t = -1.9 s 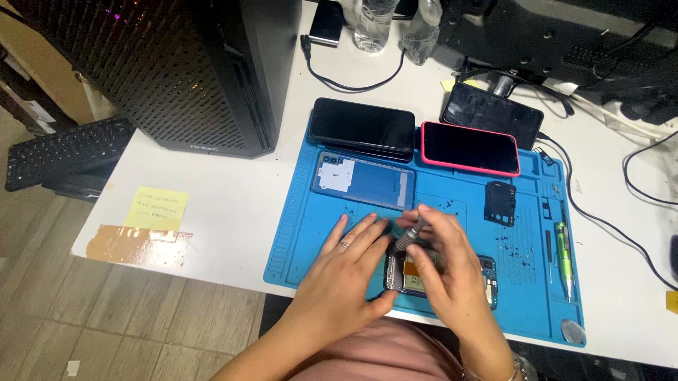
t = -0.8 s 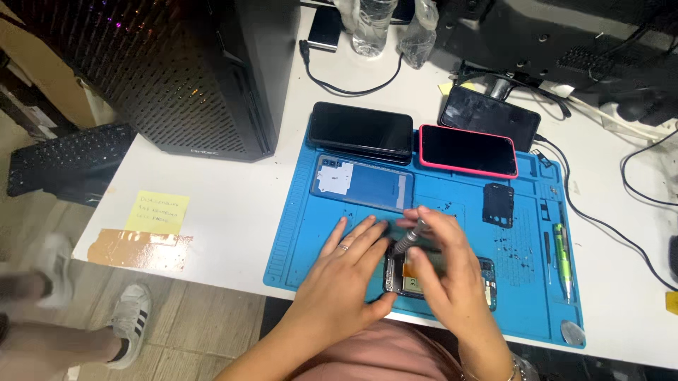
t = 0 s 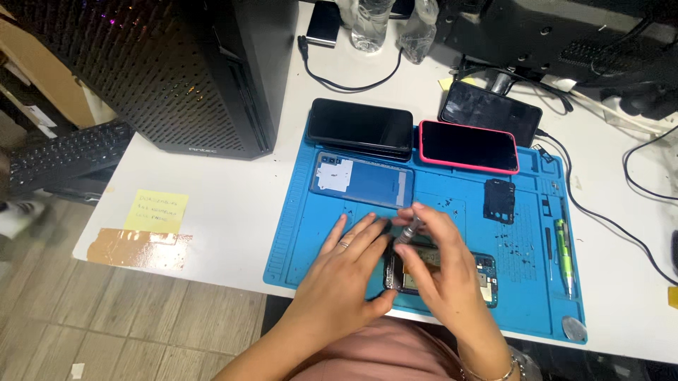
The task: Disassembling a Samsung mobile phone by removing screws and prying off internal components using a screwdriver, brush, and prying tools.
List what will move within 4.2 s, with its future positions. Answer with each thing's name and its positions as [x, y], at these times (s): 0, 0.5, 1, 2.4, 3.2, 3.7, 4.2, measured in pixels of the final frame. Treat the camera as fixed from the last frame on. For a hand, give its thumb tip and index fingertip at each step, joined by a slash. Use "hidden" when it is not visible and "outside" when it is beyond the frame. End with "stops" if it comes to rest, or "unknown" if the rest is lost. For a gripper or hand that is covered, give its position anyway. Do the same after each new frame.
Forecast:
silver precision screwdriver: [408, 234] [406, 233] [410, 235] [405, 247] stops
right hand: [402, 248]/[412, 207] [410, 246]/[414, 205] [408, 250]/[424, 207] [397, 267]/[416, 223] [399, 268]/[417, 218] [403, 260]/[415, 217] [428, 256]/[415, 222]

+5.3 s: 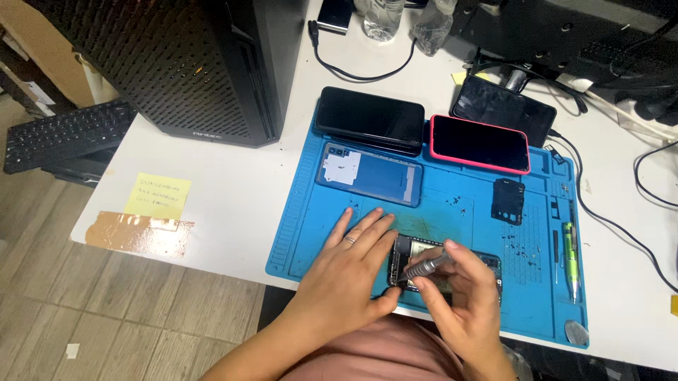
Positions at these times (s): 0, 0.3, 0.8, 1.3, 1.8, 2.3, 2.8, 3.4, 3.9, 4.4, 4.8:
right hand: [416, 284]/[444, 245] [417, 284]/[440, 246] [406, 287]/[429, 244] [426, 278]/[432, 241] [418, 282]/[432, 240] [418, 286]/[432, 246] [405, 292]/[432, 243] [435, 272]/[435, 243] [417, 286]/[434, 241] [408, 281]/[426, 236] [421, 283]/[438, 242]

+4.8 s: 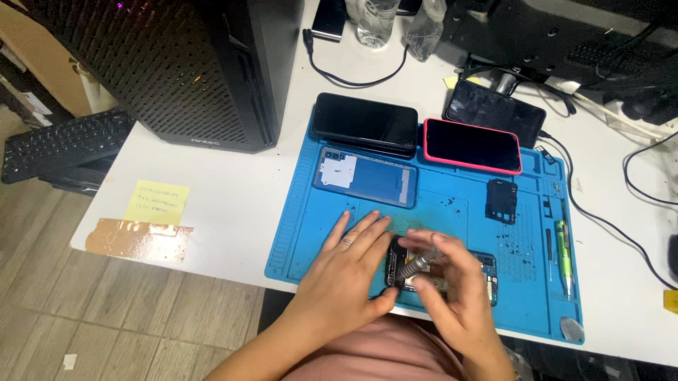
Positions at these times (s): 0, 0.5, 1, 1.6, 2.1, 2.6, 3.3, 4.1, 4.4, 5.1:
silver precision screwdriver: [415, 266] [416, 269] [421, 268] [596, 291] [575, 260] [563, 269] stops
green precision screwdriver: [565, 258] [565, 258] [565, 258] [565, 258] [565, 258] [565, 227] [534, 238] [437, 233] stops
right hand: [417, 281]/[432, 240] [411, 283]/[429, 245] [416, 281]/[431, 244] [578, 279]/[599, 292] [558, 267]/[576, 277] [568, 234]/[578, 241] [546, 237]/[582, 202] [442, 239]/[468, 209] [436, 240]/[460, 208] [435, 242]/[459, 210]

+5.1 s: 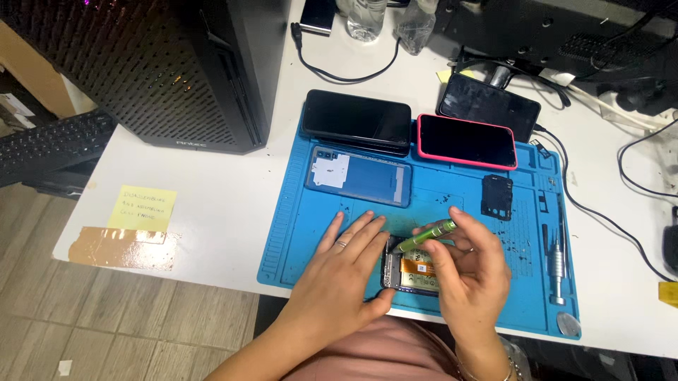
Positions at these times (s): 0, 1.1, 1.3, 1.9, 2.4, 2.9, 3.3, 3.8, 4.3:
green precision screwdriver: [425, 236] [404, 236] [404, 234] [408, 235] [447, 227] [436, 239] [425, 243] [421, 245] [414, 245]
right hand: [427, 245]/[451, 212] [409, 249]/[415, 210] [395, 251]/[415, 212] [411, 250]/[421, 208] [439, 240]/[482, 205] [422, 255]/[469, 213] [412, 261]/[453, 217] [410, 262]/[445, 221] [400, 270]/[428, 222]

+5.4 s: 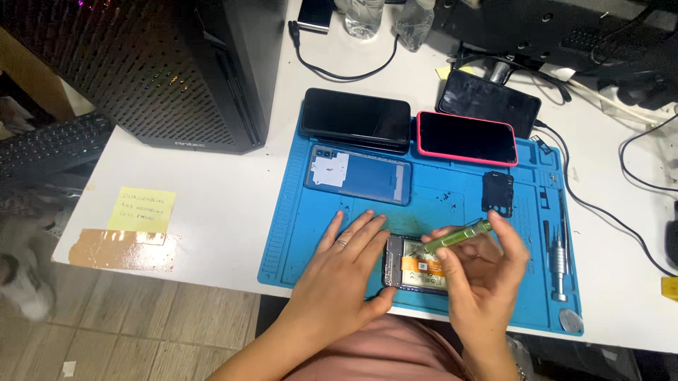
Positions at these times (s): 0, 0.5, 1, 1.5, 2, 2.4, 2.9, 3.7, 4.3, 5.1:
silver precision screwdriver: [558, 264] [558, 264] [558, 264] [558, 264] [558, 264] [558, 264] [558, 264] [579, 269] [612, 258] [424, 230]
green precision screwdriver: [451, 238] [465, 257] [443, 270] [447, 266] [498, 248] [585, 252] [566, 259] stops
right hand: [442, 253]/[487, 216] [451, 272]/[506, 239] [433, 288]/[481, 256] [434, 282]/[484, 250] [484, 267]/[557, 227] [571, 271]/[586, 269] [536, 289]/[562, 299] [587, 290]/[600, 292] [583, 266]/[654, 238] [403, 249]/[450, 202]

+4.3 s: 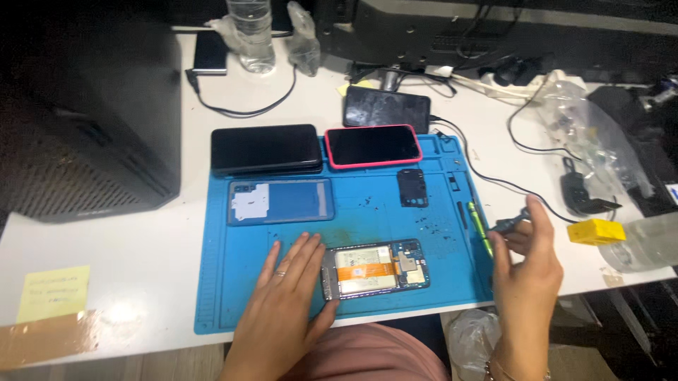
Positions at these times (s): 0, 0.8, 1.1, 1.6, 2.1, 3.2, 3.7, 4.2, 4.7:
silver precision screwdriver: [509, 224] [344, 242] [342, 242] [331, 250] [338, 245] [324, 256] [336, 244] stops
right hand: [493, 236]/[533, 199] [333, 264]/[362, 210] [334, 263]/[360, 211] [343, 263]/[338, 222] [336, 266]/[350, 218] [331, 273]/[331, 231] [332, 266]/[346, 218] [335, 264]/[339, 218] [331, 268]/[346, 217]

